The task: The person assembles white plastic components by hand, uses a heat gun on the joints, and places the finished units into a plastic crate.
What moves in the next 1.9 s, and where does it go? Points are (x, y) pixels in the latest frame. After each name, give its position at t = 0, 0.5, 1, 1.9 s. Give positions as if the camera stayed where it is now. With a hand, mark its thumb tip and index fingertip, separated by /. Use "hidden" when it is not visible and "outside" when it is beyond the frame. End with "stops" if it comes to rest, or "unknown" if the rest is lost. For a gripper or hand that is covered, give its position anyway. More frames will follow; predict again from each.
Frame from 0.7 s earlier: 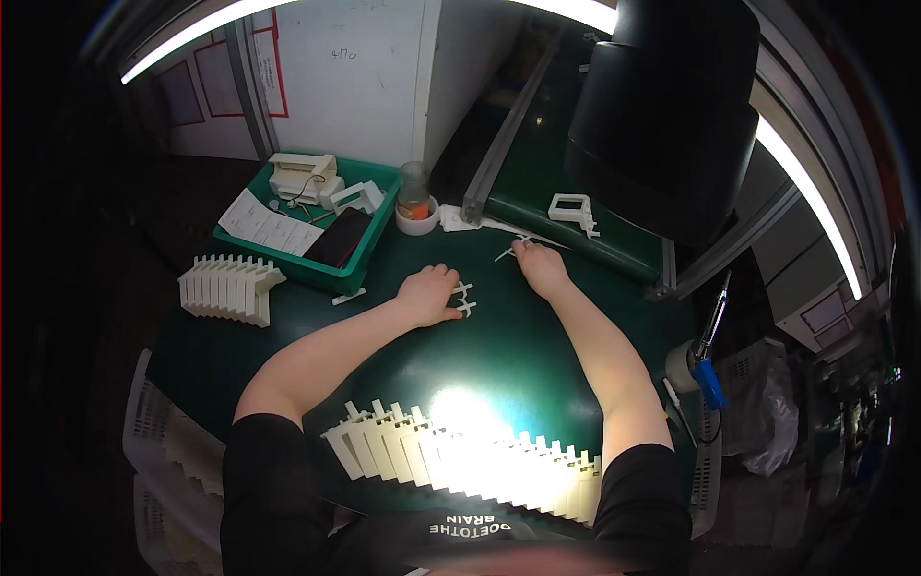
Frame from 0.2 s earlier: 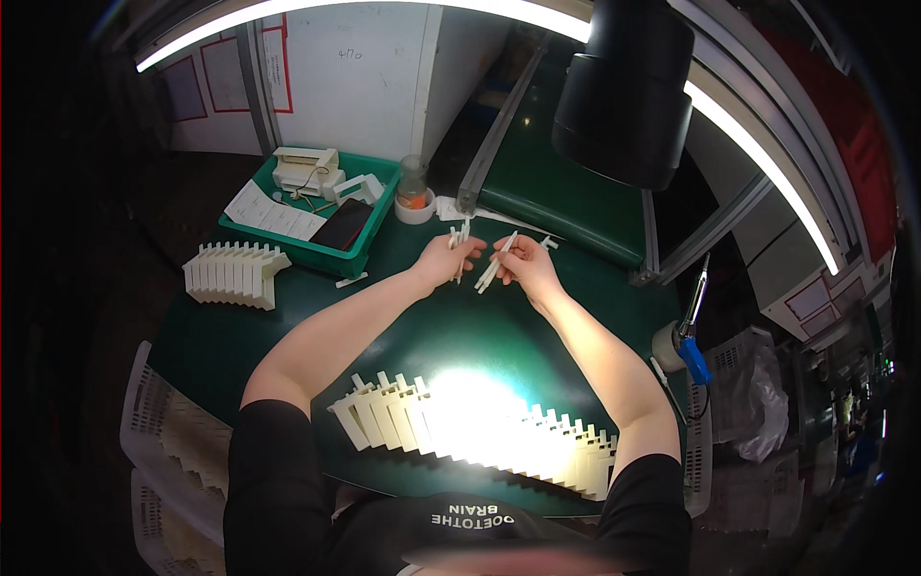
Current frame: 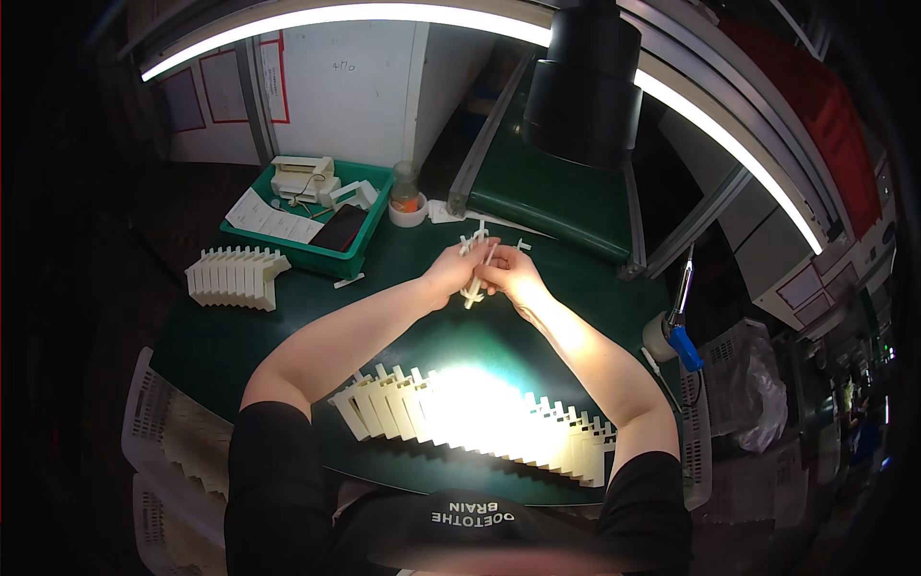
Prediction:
bunch of white plastic sprues: (476, 266) (658, 250) hidden hidden
white rectangular plastic frame: (490, 266) (490, 266) (490, 266) (412, 332)
left hand: (486, 242)/(497, 246) (498, 329)/(502, 259) (357, 326)/(370, 317) (393, 320)/(411, 298)
right hand: (479, 269)/(477, 262) (665, 254)/(672, 244) (779, 175)/(782, 154) (437, 309)/(421, 270)

